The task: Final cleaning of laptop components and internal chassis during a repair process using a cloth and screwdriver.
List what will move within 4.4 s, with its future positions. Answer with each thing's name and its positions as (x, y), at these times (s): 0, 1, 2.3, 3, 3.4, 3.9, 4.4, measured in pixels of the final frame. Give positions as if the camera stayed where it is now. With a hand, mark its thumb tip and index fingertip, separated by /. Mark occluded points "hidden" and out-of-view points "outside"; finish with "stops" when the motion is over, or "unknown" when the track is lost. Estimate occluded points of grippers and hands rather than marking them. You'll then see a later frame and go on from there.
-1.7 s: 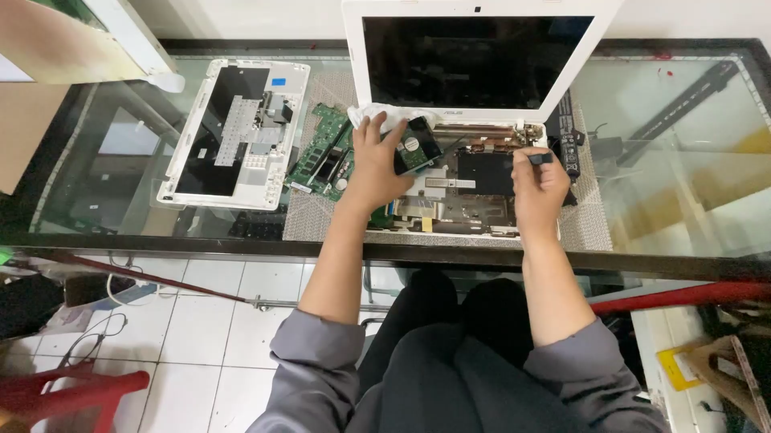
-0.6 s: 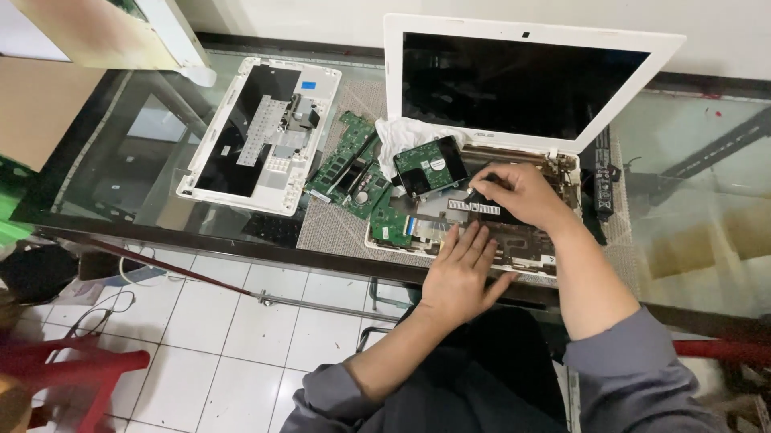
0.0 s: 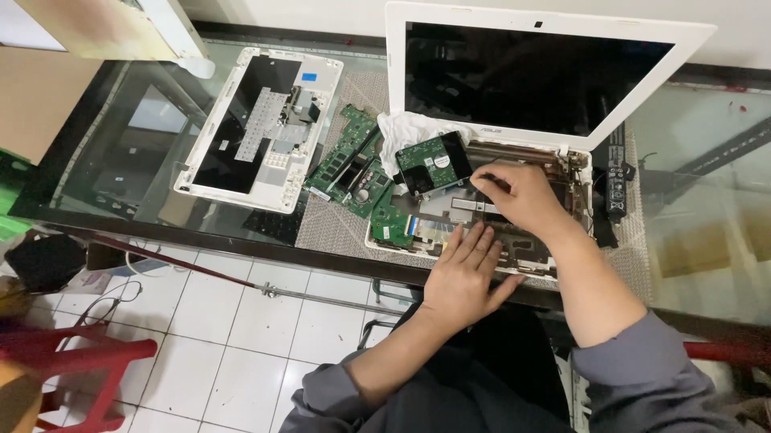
small black cleaning brush: (488, 179) (484, 189) (489, 192) (485, 189) (479, 195) (481, 194) (492, 185)

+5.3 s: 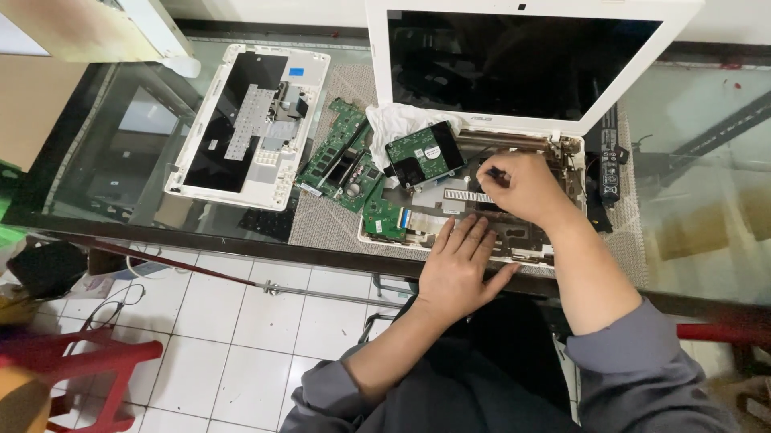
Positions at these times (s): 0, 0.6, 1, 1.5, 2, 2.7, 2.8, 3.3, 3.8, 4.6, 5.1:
small black cleaning brush: (494, 174) (520, 143) (501, 156) (503, 175) (502, 176) (528, 147) (531, 146) (536, 148) (523, 157) (540, 168) (521, 174)
right hand: (482, 177)/(478, 177) (514, 147)/(506, 140) (513, 150)/(501, 154) (492, 182)/(490, 183) (487, 183)/(486, 178) (515, 149)/(514, 146) (515, 152)/(515, 146) (523, 151)/(518, 145) (510, 161)/(508, 158) (528, 173)/(524, 172) (511, 185)/(508, 177)

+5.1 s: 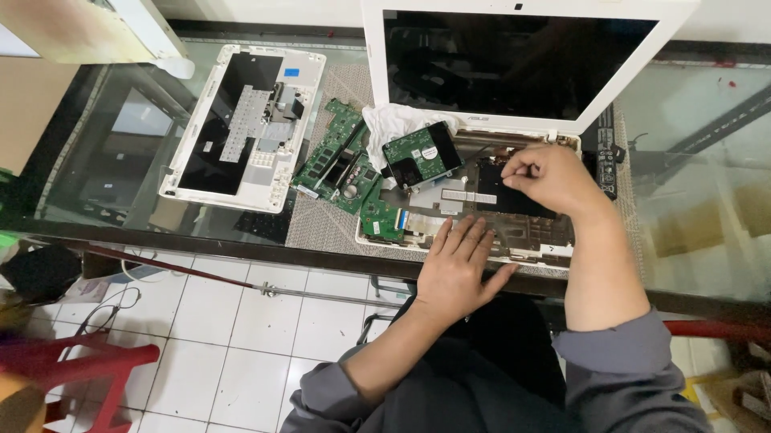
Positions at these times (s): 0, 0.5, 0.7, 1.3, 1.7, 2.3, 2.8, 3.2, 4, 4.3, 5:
small black cleaning brush: (518, 173) (509, 176) (536, 162) (531, 149) (495, 189) (495, 189) (495, 166) (497, 172) (509, 166) (507, 176) (504, 173)
right hand: (509, 184)/(505, 177) (496, 181)/(495, 185) (526, 168)/(526, 168) (533, 155)/(520, 149) (498, 175)/(489, 158) (487, 198)/(481, 190) (492, 175)/(482, 154) (484, 179)/(481, 175) (496, 172)/(489, 169) (496, 181)/(488, 180) (496, 180)/(488, 180)

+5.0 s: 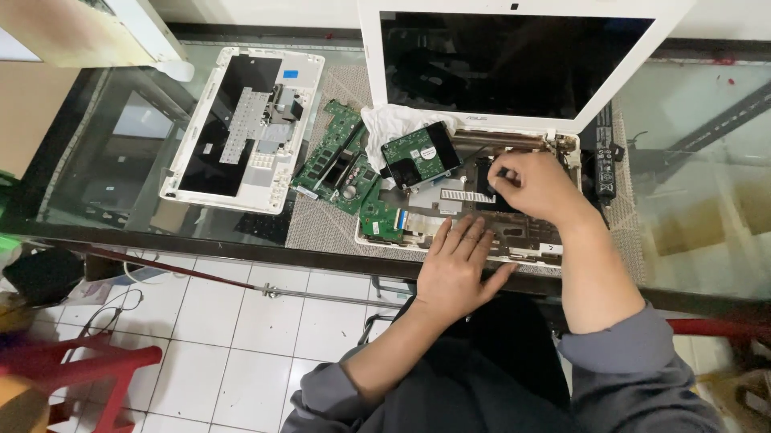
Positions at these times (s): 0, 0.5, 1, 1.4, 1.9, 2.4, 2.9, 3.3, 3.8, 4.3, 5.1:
small black cleaning brush: (504, 173) (490, 176) (482, 177) (470, 186) (463, 188) (463, 193) (475, 184) (478, 187) (483, 180) (488, 179) (493, 178)
right hand: (495, 180)/(487, 180) (481, 181)/(471, 178) (476, 175)/(466, 174) (465, 186)/(456, 181) (455, 191)/(446, 185) (458, 194)/(449, 190) (469, 184)/(458, 182) (467, 191)/(463, 197) (478, 185)/(469, 187) stops

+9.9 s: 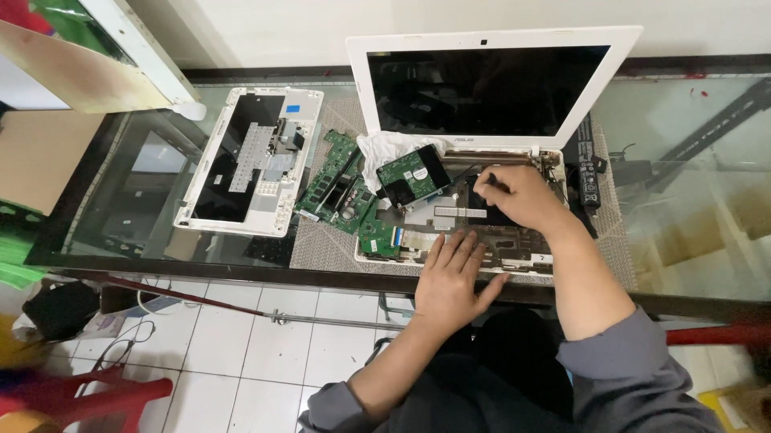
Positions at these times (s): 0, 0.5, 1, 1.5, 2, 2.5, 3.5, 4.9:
small black cleaning brush: (494, 182) (492, 181) (488, 187) (484, 193) (484, 195) (487, 189) stops

